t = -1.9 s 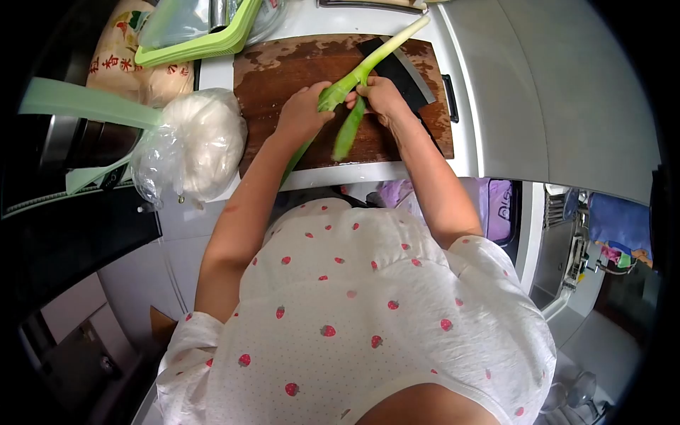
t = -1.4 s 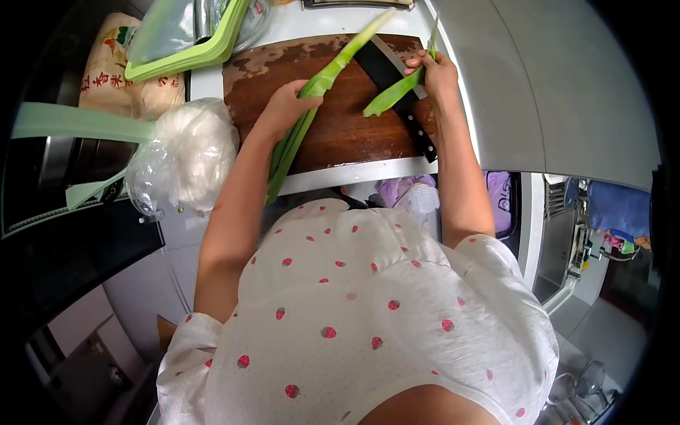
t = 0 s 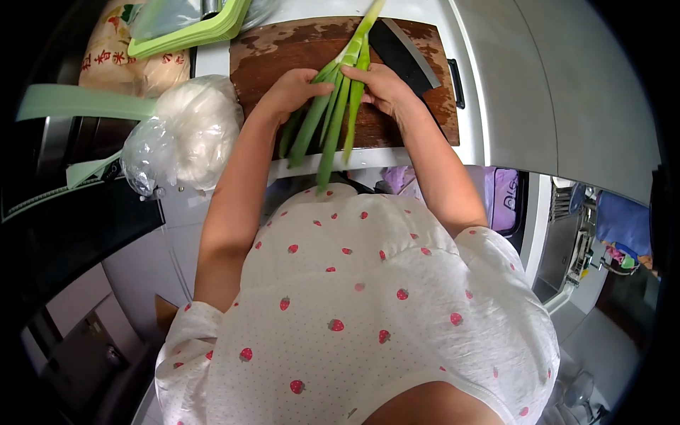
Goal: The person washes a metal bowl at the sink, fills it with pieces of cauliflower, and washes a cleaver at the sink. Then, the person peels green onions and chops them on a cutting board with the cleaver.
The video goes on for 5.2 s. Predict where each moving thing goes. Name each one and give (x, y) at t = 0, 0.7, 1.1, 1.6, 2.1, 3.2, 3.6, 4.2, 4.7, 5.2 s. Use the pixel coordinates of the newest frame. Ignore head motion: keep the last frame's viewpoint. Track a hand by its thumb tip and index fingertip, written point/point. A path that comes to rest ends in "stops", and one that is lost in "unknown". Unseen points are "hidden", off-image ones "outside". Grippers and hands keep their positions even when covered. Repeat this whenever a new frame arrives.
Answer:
black cleaver: (407, 61) (407, 61) (407, 61) (405, 70) (420, 86) (378, 58) (439, 78) (443, 78) (400, 68) (398, 69)
green onion with leafy top: (334, 90) (355, 98) (372, 122) (348, 101) (311, 88) (311, 81) (329, 79) (330, 78) (330, 78) (346, 76)
loose green onion leaf: (357, 93) (389, 91) (450, 179) hidden hidden hidden hidden hidden hidden hidden
long white onion stalk: (371, 17) (385, 31) (411, 48) (413, 30) (384, 21) (411, 33) (411, 33) outside outside outside
left hand: (333, 90)/(331, 92) (358, 89)/(356, 97) (384, 113)/(382, 112) (352, 102)/(354, 101) (323, 98)/(315, 81) (319, 85)/(305, 68) (357, 45)/(348, 26) (317, 16)/outside (315, 51)/(295, 32) (348, 93)/(344, 63)
right hand: (342, 66)/(340, 74) (372, 89)/(375, 98) (439, 171)/(444, 175) (438, 133)/(455, 118) (441, 146)/(451, 111) (402, 106)/(407, 100) (449, 125)/(448, 124) (448, 114)/(443, 118) (417, 111)/(419, 112) (427, 115)/(430, 105)

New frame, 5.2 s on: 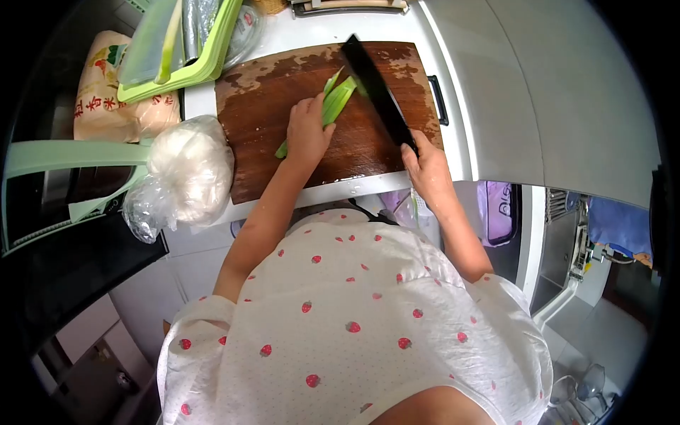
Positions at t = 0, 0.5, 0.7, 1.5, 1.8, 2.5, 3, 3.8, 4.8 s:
black cleaver: (379, 93) (347, 88) (335, 79) (310, 98) (355, 106) (340, 124) (343, 94) (315, 113) (330, 136)
green onion with leafy top: (326, 112) (328, 100) (326, 101) (324, 117) (337, 127) (330, 124) (329, 125) (324, 123) (323, 116)
left hand: (331, 127)/(324, 97) (322, 128)/(324, 109) (322, 127)/(323, 110) (314, 145)/(317, 133) (324, 130)/(337, 122) (320, 136)/(329, 125) (321, 139)/(330, 127) (319, 140)/(325, 130) (311, 151)/(315, 141)
right hand: (407, 144)/(409, 133) (388, 128)/(392, 123) (370, 117)/(374, 114) (352, 130)/(358, 128) (391, 148)/(394, 141) (387, 145)/(383, 136) (370, 128)/(374, 127) (360, 140)/(366, 138) (377, 161)/(381, 154)

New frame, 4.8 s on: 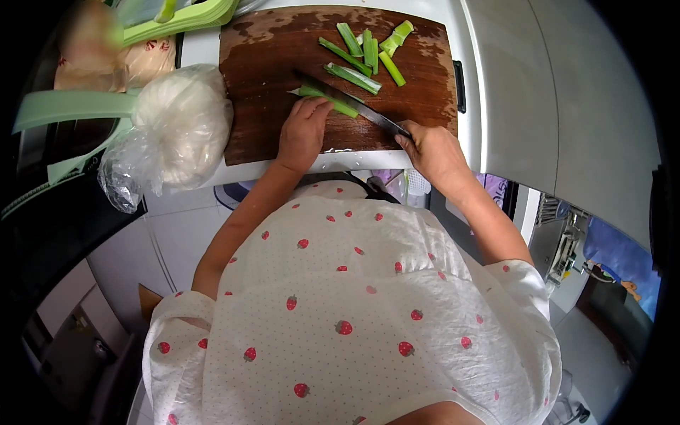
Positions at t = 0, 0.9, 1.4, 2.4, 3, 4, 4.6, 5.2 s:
black cleaver: (351, 102) (339, 108) (416, 63) (377, 88) (351, 98) (329, 87) (346, 103) (337, 81)
green onion with leafy top: (348, 80) (349, 76) (368, 71) (335, 98) (347, 76) (345, 73) (348, 72) (355, 66)
left hand: (325, 116)/(331, 104) (322, 121)/(328, 110) (363, 65)/(361, 56) (313, 108)/(325, 85) (328, 120)/(332, 99) (328, 120)/(332, 101) stops
right hand: (400, 138)/(403, 131) (389, 138)/(393, 133) (426, 117)/(429, 116) (408, 131)/(410, 130) (399, 136)/(405, 131) (378, 127)/(383, 123) (391, 145)/(396, 144) (374, 124)/(382, 121)

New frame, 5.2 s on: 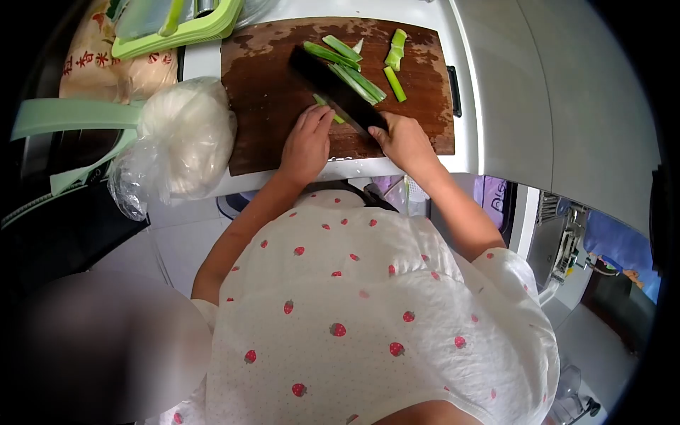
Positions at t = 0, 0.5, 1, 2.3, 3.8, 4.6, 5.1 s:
black cleaver: (336, 91) (417, 85) (369, 114) (344, 109) (385, 71) (364, 115) (359, 108)
green onion with leafy top: (353, 76) (352, 83) (354, 85) (343, 98) (350, 92) (365, 83) (365, 83)
short light green onion segment: (394, 84) (394, 84) (394, 84) (394, 84) hidden (321, 127) (330, 114)
left hand: (324, 133)/(332, 115) (327, 50)/(337, 40) (299, 109)/(301, 102) (317, 139)/(324, 119) (333, 123)/(342, 107) (312, 131)/(316, 116) (322, 134)/(328, 119)
right hand: (373, 132)/(380, 129) (431, 141)/(433, 140) (407, 155)/(409, 152) (391, 145)/(392, 140) (407, 125)/(412, 123) (399, 155)/(401, 154) (396, 151)/(399, 148)

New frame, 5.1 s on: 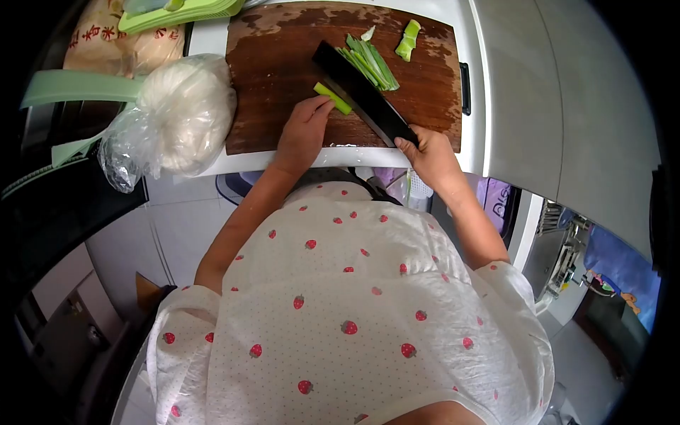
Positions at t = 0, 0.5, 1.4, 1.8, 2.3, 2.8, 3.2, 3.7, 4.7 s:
black cleaver: (363, 93) (339, 94) (337, 85) (447, 72) (438, 82) (381, 90) (358, 108) (357, 114) (340, 108)
thick knobby onion segment: (408, 39) (408, 39) (408, 39) (408, 39) (361, 48) (343, 111) (339, 107) stops
left hand: (323, 118)/(331, 103) (323, 118)/(332, 103) (325, 119)/(334, 102) (392, 54)/(393, 40) (345, 63)/(343, 40) (316, 110)/(328, 93) (329, 121)/(337, 110) stops
right hand: (398, 141)/(401, 139) (382, 131)/(388, 130) (378, 126)/(385, 125) (448, 131)/(449, 133) (447, 139)/(447, 139) (414, 142)/(417, 143) (407, 149)/(409, 142) (409, 149)/(401, 137) (389, 134)/(385, 131)

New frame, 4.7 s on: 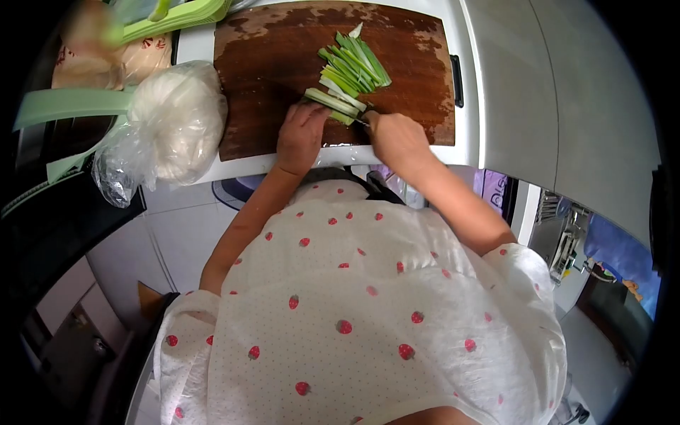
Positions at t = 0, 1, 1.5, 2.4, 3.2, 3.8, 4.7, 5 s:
black cleaver: (331, 108) (349, 110) (346, 104) (343, 96) (337, 113) (338, 119) (442, 85) (438, 81)
green onion with leafy top: (355, 66) (355, 66) (355, 66) (355, 66) (355, 66) (355, 66) (380, 70) (369, 63)
thick knobby onion segment: (333, 105) (338, 102) (331, 107) (329, 117) (328, 116) (329, 124) hidden hidden
left hand: (322, 118)/(328, 109) (324, 113)/(328, 106) (323, 116)/(327, 111) (316, 127)/(323, 114) (313, 130)/(323, 115) (312, 132)/(320, 119) (365, 96)/(392, 48) (375, 87)/(359, 50)
right hand: (382, 132)/(378, 129) (408, 147)/(401, 140) (394, 141)/(400, 138) (388, 140)/(393, 138) (395, 153)/(391, 144) (387, 153)/(391, 147) (443, 138)/(447, 152) (443, 132)/(443, 139)

